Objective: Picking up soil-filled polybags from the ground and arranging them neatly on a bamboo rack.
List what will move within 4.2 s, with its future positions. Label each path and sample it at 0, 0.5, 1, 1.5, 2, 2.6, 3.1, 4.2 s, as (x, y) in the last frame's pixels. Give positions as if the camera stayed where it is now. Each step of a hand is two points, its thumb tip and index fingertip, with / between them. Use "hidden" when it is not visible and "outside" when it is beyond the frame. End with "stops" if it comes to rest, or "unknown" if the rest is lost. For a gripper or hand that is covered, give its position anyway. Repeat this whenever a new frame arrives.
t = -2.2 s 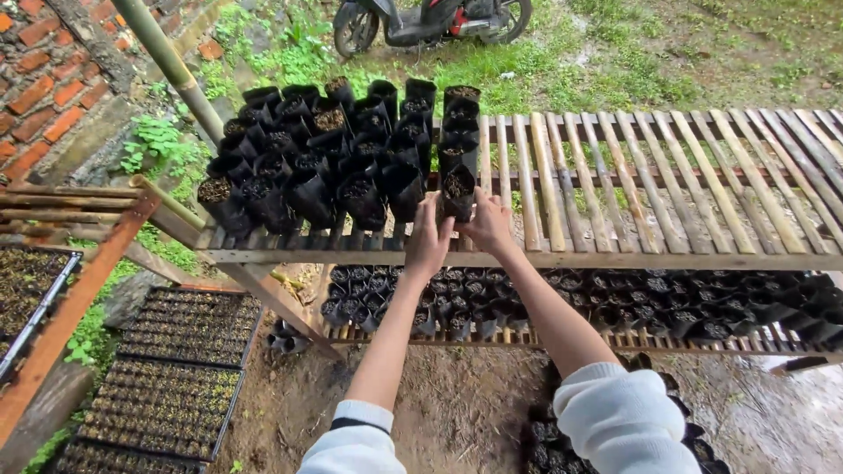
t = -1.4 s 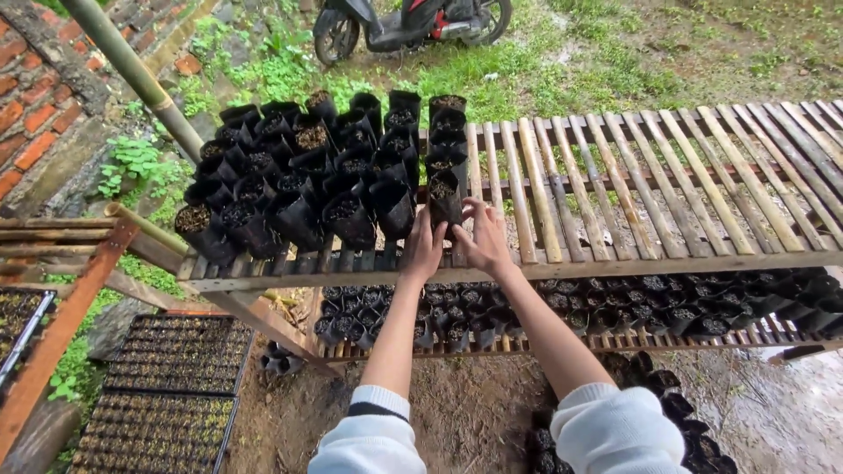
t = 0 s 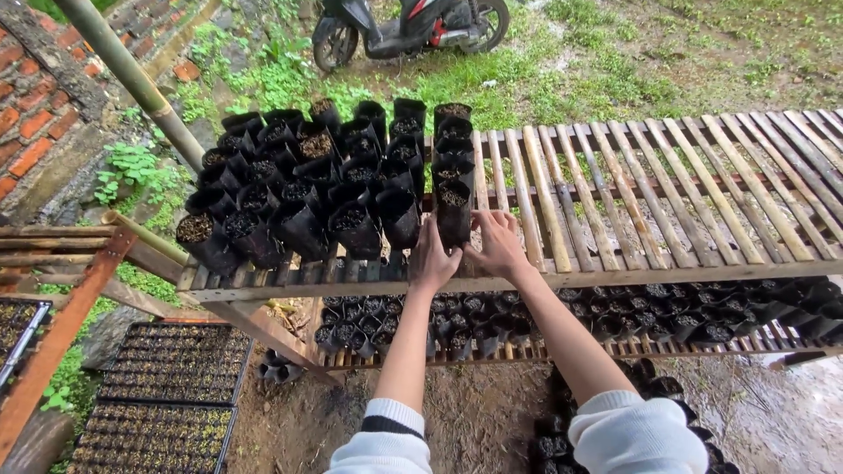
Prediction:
left hand: (456, 252)/(437, 212) (452, 251)/(431, 206) (450, 250)/(439, 215) (452, 248)/(446, 219) (453, 248)/(449, 219) (449, 246)/(444, 221) (449, 244)/(444, 222) (569, 378)/(576, 374)
right hand: (463, 249)/(469, 217) (463, 252)/(468, 224) (474, 230)/(473, 215) (472, 227)/(481, 231) (475, 227)/(477, 215) (472, 226)/(477, 218) (475, 223)/(478, 219) (628, 384)/(629, 371)

